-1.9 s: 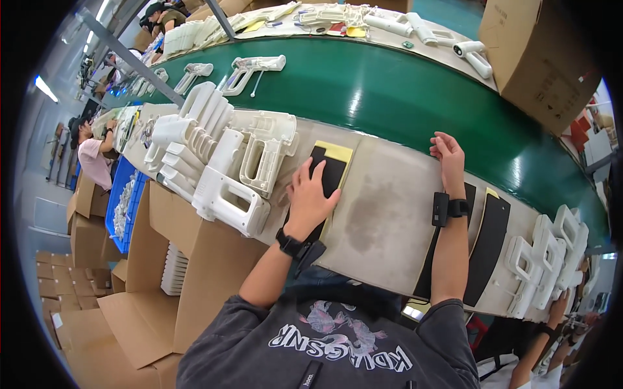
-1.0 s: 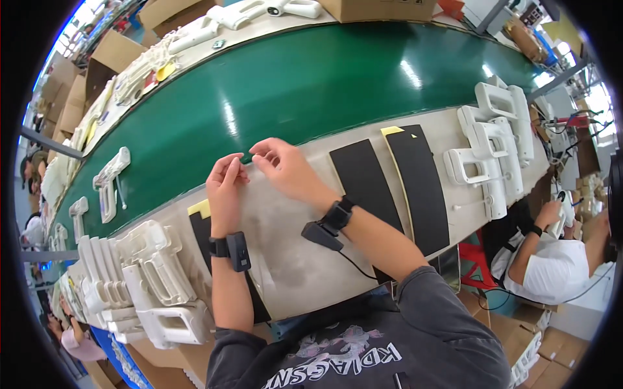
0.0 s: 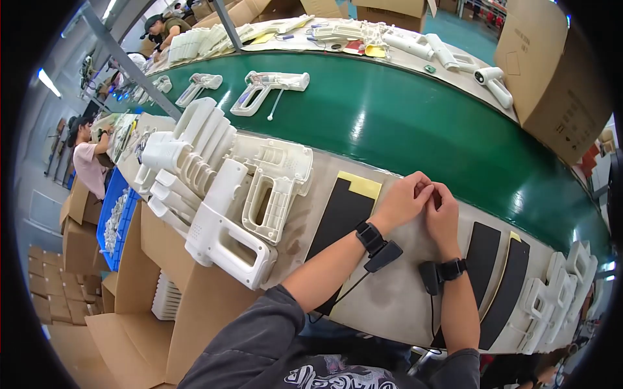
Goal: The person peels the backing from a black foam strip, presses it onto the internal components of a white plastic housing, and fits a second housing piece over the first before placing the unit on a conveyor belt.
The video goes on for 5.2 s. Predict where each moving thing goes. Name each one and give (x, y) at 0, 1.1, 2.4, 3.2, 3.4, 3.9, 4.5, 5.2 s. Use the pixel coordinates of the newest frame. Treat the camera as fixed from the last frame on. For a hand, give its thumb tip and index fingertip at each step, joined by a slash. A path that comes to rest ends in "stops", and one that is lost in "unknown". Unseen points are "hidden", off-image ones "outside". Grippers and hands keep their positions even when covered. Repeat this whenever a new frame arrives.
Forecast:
black foam sheet with yellow backing: (507, 290) (507, 290) (417, 297) (403, 289) (411, 269) (405, 241) stops
left hand: (431, 187)/(427, 186) (426, 183)/(422, 183) (432, 195)/(439, 201) (423, 231)/(424, 220) (426, 198)/(421, 192) (435, 198)/(433, 189) stops
right hand: (428, 191)/(427, 185) (507, 219)/(526, 207) (450, 185)/(453, 167) (442, 180)/(433, 178) (435, 209)/(425, 200) (447, 184)/(446, 175) (442, 182)/(437, 178) (442, 183)/(435, 178)

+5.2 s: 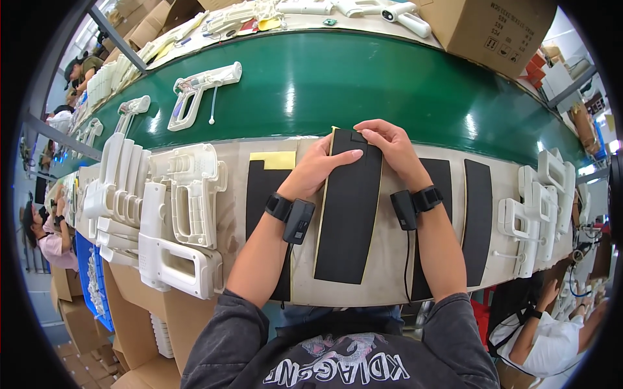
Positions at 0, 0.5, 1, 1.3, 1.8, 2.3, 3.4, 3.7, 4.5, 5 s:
black foam sheet with yellow backing: (349, 206) (348, 207) (348, 207) (347, 206) (347, 206) (348, 207) (375, 209) (377, 204) stops
small black foam pad: hidden hidden hidden (355, 137) (359, 135) (367, 130) (258, 80) (224, 62) (231, 69) (228, 70)
left hand: (360, 151)/(358, 140) (360, 153)/(359, 142) (360, 153)/(359, 144) (356, 151)/(356, 144) (358, 150)/(358, 144) (360, 151)/(360, 143) (378, 152)/(375, 145) (380, 154)/(378, 146) (381, 153)/(379, 147) (377, 149)/(380, 149)
right hand: (365, 131)/(357, 129) (366, 132)/(360, 131) (370, 136)/(358, 134) (364, 134)/(356, 135) (365, 131)/(357, 126) (376, 122)/(365, 116) (273, 79)/(271, 64) (230, 63)/(232, 53) (236, 70)/(239, 60) (319, 90)/(319, 88)

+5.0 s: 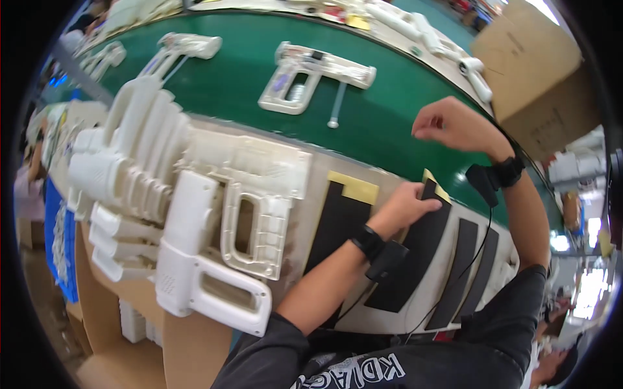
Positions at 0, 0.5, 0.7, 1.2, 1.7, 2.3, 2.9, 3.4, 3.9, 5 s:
white housing with motor and wires: (311, 70) (311, 70) (311, 70) (311, 70) (311, 70) (311, 70) (311, 70) (311, 70) (311, 70) (456, 99)
small black foam pad: hidden (424, 183) (426, 184) (434, 181) (318, 78) (300, 82) (307, 89) (317, 89) (422, 351) (422, 351)
left hand: (437, 204)/(435, 201) (437, 206)/(433, 205) (439, 206)/(435, 206) (439, 203)/(436, 200) (433, 203)/(432, 201) (440, 205)/(437, 194) (438, 205)/(435, 195) (438, 204)/(435, 198) (436, 204)/(433, 201) (435, 221)/(441, 195)
right hand: (421, 137)/(419, 133) (434, 189)/(434, 183) (433, 182)/(432, 183) (431, 176)/(433, 182) (321, 83)/(323, 68) (304, 87)/(309, 75) (311, 95)/(314, 83) (313, 97)/(314, 84) (335, 90)/(332, 71) (482, 127)/(487, 94)

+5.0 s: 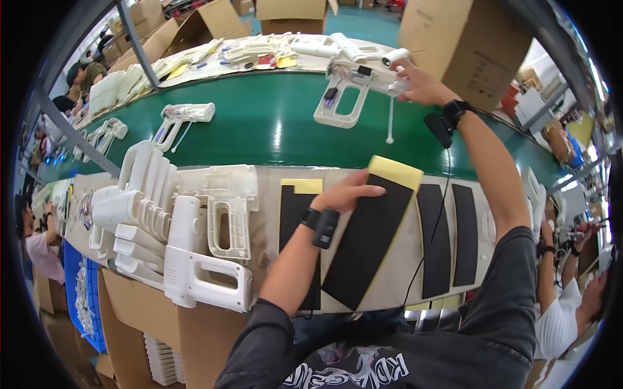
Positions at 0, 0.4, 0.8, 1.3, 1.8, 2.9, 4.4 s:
black foam sheet with yellow backing: (373, 231) (293, 197) (300, 181) (329, 154) (442, 185) (461, 228) (461, 228)
white housing with motor and wires: (355, 86) (426, 184) (376, 238) (368, 253) stops
white housing cover shell: (195, 255) (195, 255) (195, 255) (195, 255) (195, 255) (190, 249) (363, 235)
left hand: (378, 189)/(383, 169) (282, 138)/(301, 121) (280, 133)/(288, 130) (291, 116)/(293, 108) (344, 189)/(340, 168) (188, 230)/(169, 217) (376, 240)/(393, 210)
right hand: (401, 98)/(392, 68) (461, 187)/(455, 156) (416, 230)/(404, 206) (397, 236)/(393, 201) (465, 222)/(464, 200) (454, 266)/(452, 261) (405, 238)/(402, 210)

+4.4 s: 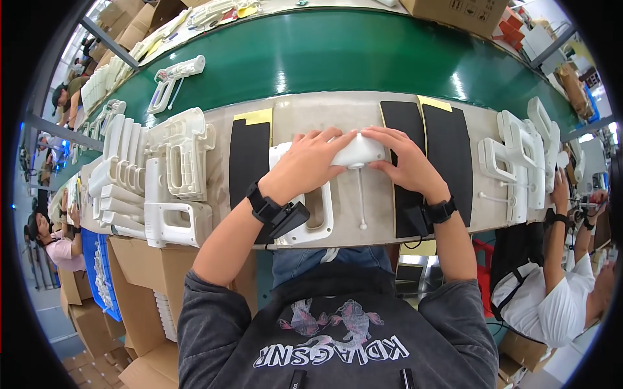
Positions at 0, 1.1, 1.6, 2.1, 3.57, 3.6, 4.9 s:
white housing with motor and wires: (324, 190) (324, 190) (326, 180) (369, 220) (554, 168) (552, 165) hidden
white housing cover shell: (326, 163) (328, 162) (331, 155) (364, 189) (553, 163) (551, 160) hidden
white housing with motor and wires: (173, 76) (173, 76) (173, 76) (173, 76) (173, 76) (173, 76) (202, 66)
left hand: (339, 168)/(355, 132) (341, 169)/(351, 129) (336, 168)/(336, 130) (370, 206)/(383, 159) (286, 177)/(288, 154) (284, 178)/(286, 155) (238, 45)/(215, 42)
right hand: (375, 166)/(365, 131) (376, 167)/(363, 131) (367, 160)/(358, 125) (409, 197)/(409, 166) (549, 164)/(540, 169) (547, 161)/(538, 167) (408, 169)/(406, 157)

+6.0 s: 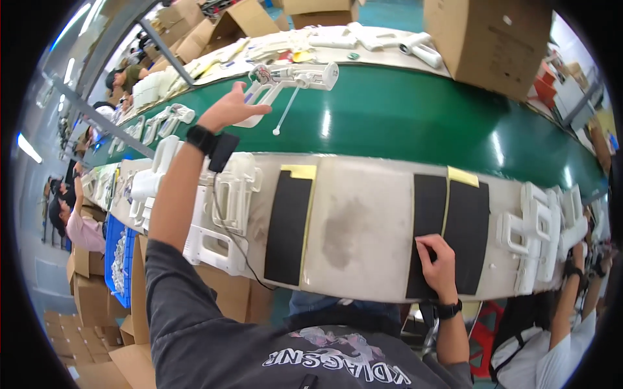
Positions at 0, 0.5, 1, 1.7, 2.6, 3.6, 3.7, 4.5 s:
black foam sheet with yellow backing: (466, 229) (466, 229) (466, 229) (318, 274) (338, 305) (329, 296) (328, 296) (332, 315)
white housing with motor and wires: (282, 83) (349, 210) (357, 222) (360, 225) stops
small black foam pad: hidden hidden hidden hidden (364, 284) (353, 220) stops
small black foam pad: hidden hidden hidden hidden hidden (335, 278) (335, 279) (329, 260)
left hand: (266, 112)/(239, 87) (326, 246)/(303, 211) (340, 261)/(316, 227) (318, 271)/(312, 252) (335, 319)/(344, 301) (334, 298)/(338, 282) (334, 300)/(339, 283) (329, 330)/(336, 319)
right hand: (420, 243)/(420, 240) (443, 242)/(442, 235) (442, 243)/(480, 226) (336, 329)/(343, 298) (372, 281)/(369, 270) (343, 288)/(332, 276) (342, 290)/(332, 276) (342, 262)/(326, 253)

